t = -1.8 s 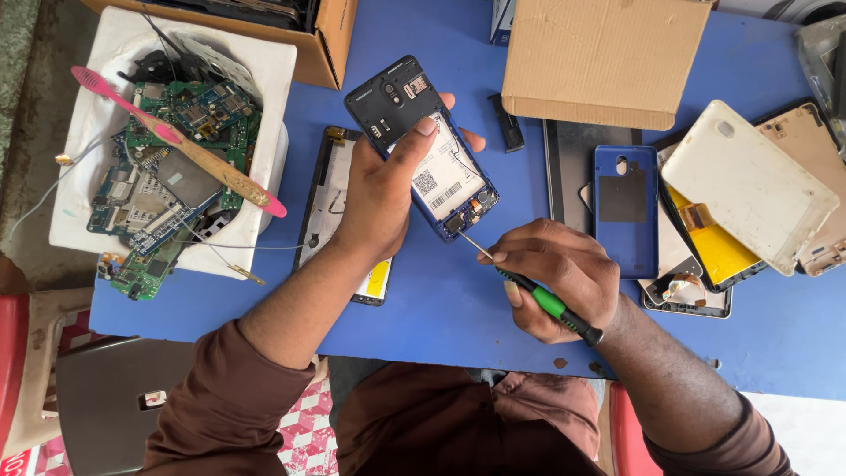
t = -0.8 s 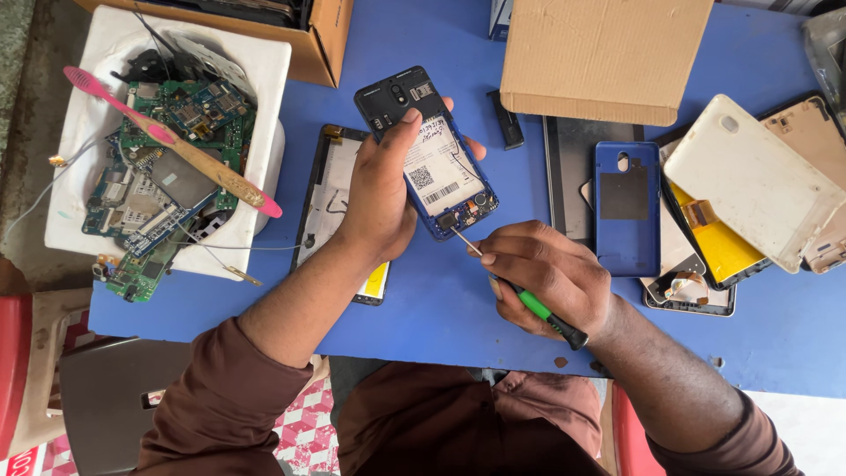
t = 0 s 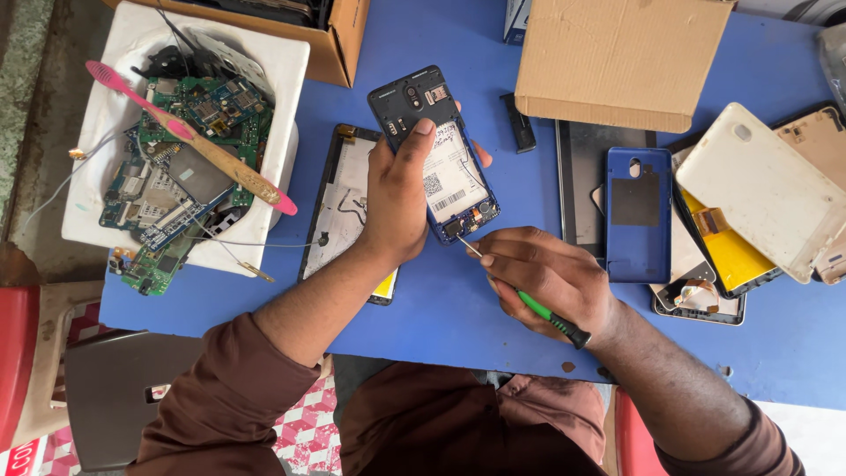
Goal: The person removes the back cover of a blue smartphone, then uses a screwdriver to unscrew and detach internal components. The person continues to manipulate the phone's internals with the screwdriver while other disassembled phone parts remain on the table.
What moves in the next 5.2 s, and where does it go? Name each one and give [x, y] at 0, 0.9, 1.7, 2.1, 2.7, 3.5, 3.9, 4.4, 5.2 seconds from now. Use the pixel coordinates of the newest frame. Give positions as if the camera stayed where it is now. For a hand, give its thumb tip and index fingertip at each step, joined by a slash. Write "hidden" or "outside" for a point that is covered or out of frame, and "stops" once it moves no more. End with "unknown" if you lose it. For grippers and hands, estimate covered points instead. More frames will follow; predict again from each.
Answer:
green and black screwdriver: [526, 296] [513, 303] [553, 294] [552, 300] [552, 300] [512, 288] [537, 286] [566, 281] [544, 309]
left hand: [424, 120]/[456, 109] [423, 117]/[458, 114] [424, 118]/[462, 106] [431, 118]/[476, 104] [437, 123]/[478, 109] [428, 119]/[467, 110] [432, 119]/[471, 107] [426, 115]/[465, 105] [413, 112]/[453, 102]
right hand: [487, 275]/[493, 261] [477, 269]/[484, 261] [518, 262]/[517, 259] [525, 265]/[524, 262] [523, 267]/[519, 265] [483, 259]/[485, 252] [505, 258]/[507, 247] [528, 255]/[528, 249] [511, 277]/[510, 269]

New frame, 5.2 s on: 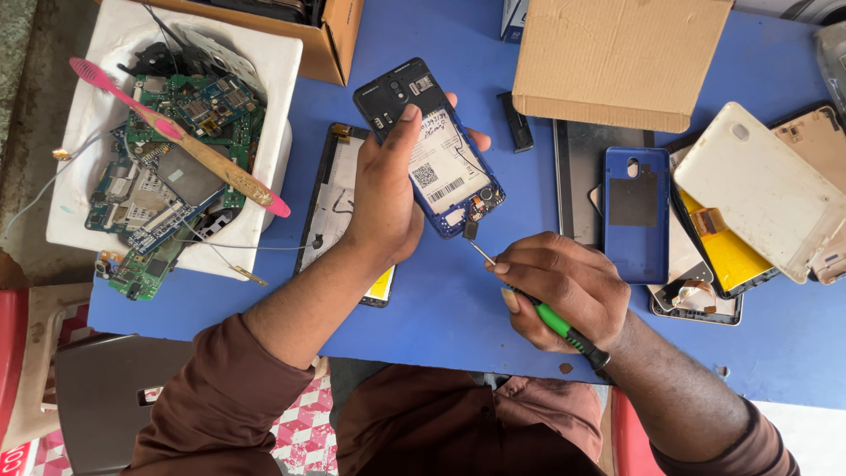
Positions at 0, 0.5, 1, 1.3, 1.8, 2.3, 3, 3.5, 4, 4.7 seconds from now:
blue smartphone with back cover off: [430, 148] [431, 146] [432, 147] [438, 155] [456, 165] [453, 163] [446, 156] [442, 155] [441, 159] [458, 169]
green and black screwdriver: [542, 308] [565, 293] [573, 295] [615, 272] [620, 267] [610, 270] [616, 256] [610, 252] [589, 217] [599, 219]
left hand: [409, 110]/[450, 99] [406, 106]/[456, 96] [411, 108]/[462, 95] [428, 125]/[476, 106] [460, 148]/[501, 123] [449, 139]/[494, 118] [431, 123]/[486, 110] [428, 125]/[482, 107] [429, 127]/[483, 112] [458, 146]/[503, 131]
right hand: [508, 276]/[508, 268] [531, 257]/[533, 249] [546, 256]/[545, 254] [596, 233]/[581, 237] [593, 224]/[584, 236] [583, 229]/[577, 235] [597, 218]/[574, 233] [585, 220]/[568, 228] [571, 188]/[553, 218] [581, 187]/[562, 215]

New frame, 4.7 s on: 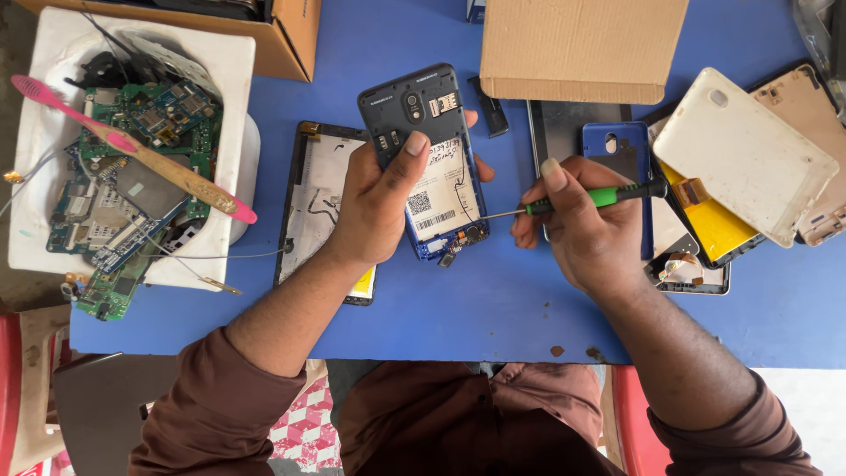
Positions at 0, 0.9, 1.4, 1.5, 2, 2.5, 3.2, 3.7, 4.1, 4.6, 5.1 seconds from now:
green and black screwdriver: [576, 201] [565, 199] [559, 198] [560, 198] [557, 194] [560, 207] [563, 214] [567, 192] stops
right hand: [555, 169]/[540, 199] [538, 171]/[525, 208] [535, 174]/[522, 209] [536, 171]/[524, 208] [529, 173]/[520, 206] [523, 187]/[515, 207] [527, 190]/[520, 212] [545, 163]/[529, 197] [546, 163]/[532, 197] [540, 168]/[525, 201] [541, 166]/[525, 200]

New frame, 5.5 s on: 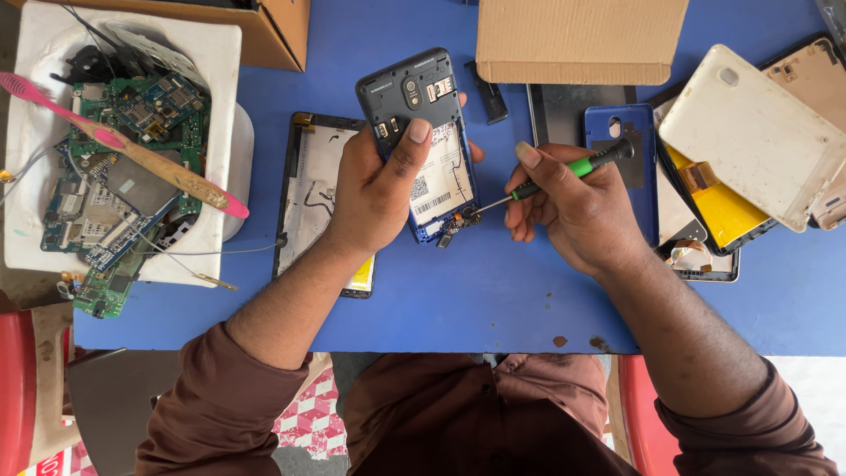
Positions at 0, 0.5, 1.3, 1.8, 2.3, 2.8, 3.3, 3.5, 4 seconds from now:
blue smartphone with back cover off: [419, 145] [415, 144] [412, 140] [409, 141] [417, 146] [424, 151] [419, 142] [425, 142] [447, 162]
green and black screwdriver: [558, 178] [558, 179] [556, 194] [536, 179] [526, 178] [517, 177] [531, 172] [529, 171] [547, 161]
left hand: [421, 126]/[457, 104] [416, 121]/[453, 96] [399, 108]/[438, 106] [401, 109]/[431, 109] [425, 135]/[446, 132] [435, 138]/[433, 127] [428, 127]/[432, 113] [448, 140]/[435, 117] [497, 207]/[453, 96]
right hand: [531, 150]/[518, 187] [532, 152]/[518, 185] [472, 224]/[498, 202] [474, 224]/[497, 204] [477, 209]/[492, 194] [475, 212]/[483, 190] [486, 196]/[493, 178] [477, 194]/[493, 177] [490, 174]/[512, 163]

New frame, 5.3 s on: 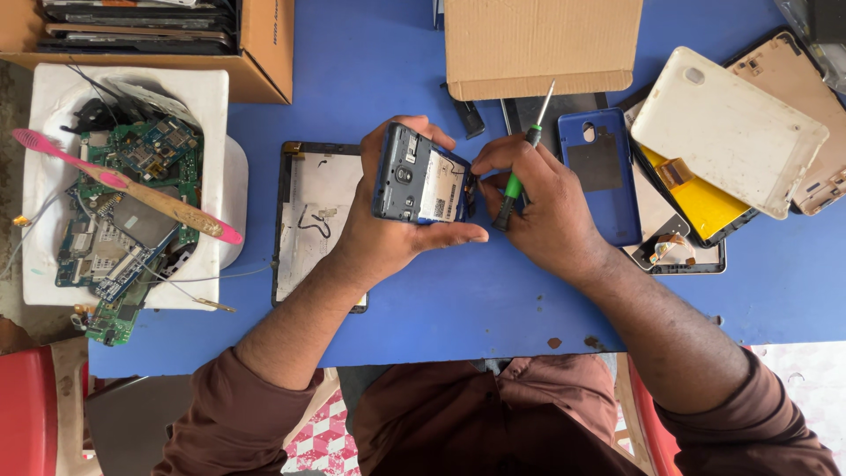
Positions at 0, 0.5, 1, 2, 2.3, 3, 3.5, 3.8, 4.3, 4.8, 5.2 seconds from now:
blue smartphone with back cover off: [424, 178] [420, 169] [409, 161] [412, 166] [414, 166] [412, 165] [409, 166] [408, 165] [405, 163] [409, 159] [413, 160]
left hand: [481, 243]/[423, 124] [476, 239]/[421, 118] [429, 198]/[425, 100] [448, 209]/[433, 106] [454, 218]/[433, 108] [447, 177]/[431, 109] [442, 178]/[425, 110] [440, 175]/[422, 110] [438, 166]/[417, 110] [444, 172]/[420, 111] [445, 176]/[425, 120]
right hand: [485, 189]/[485, 166] [508, 187]/[482, 181] [491, 221]/[485, 193] [481, 207]/[485, 194] [474, 206]/[488, 185] [467, 209]/[484, 186] [477, 199]/[477, 182] [479, 194]/[487, 177] [475, 212]/[480, 186] [487, 200]/[486, 181] [493, 196]/[489, 186]

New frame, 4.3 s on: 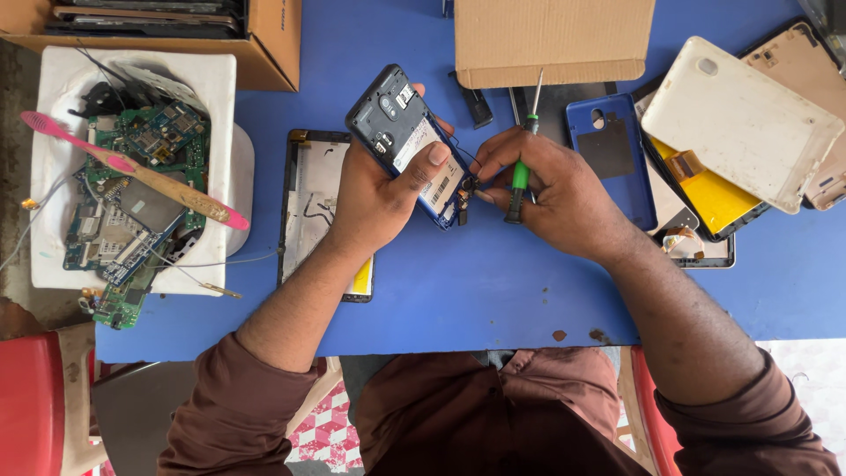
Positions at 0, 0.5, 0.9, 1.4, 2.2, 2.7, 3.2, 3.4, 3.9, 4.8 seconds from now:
green and black screwdriver: [526, 148] [527, 144] [526, 147] [523, 149] [529, 149] [535, 162] [540, 171] [535, 181] [531, 185] [540, 178]
left hand: [446, 150]/[424, 93] [452, 156]/[426, 94] [453, 160]/[432, 103] [457, 166]/[439, 110] [453, 155]/[438, 106] [436, 136]/[443, 104] [447, 156]/[443, 101] [433, 147]/[432, 97] [429, 142]/[428, 99] [439, 145]/[436, 101]
right hand: [483, 199]/[488, 172] [494, 188]/[494, 167] [501, 183]/[497, 172] [502, 186]/[495, 176] [488, 197]/[496, 178] [481, 201]/[491, 181] [475, 209]/[490, 189] [466, 234]/[481, 192] [463, 237]/[478, 207] [475, 215]/[487, 201]

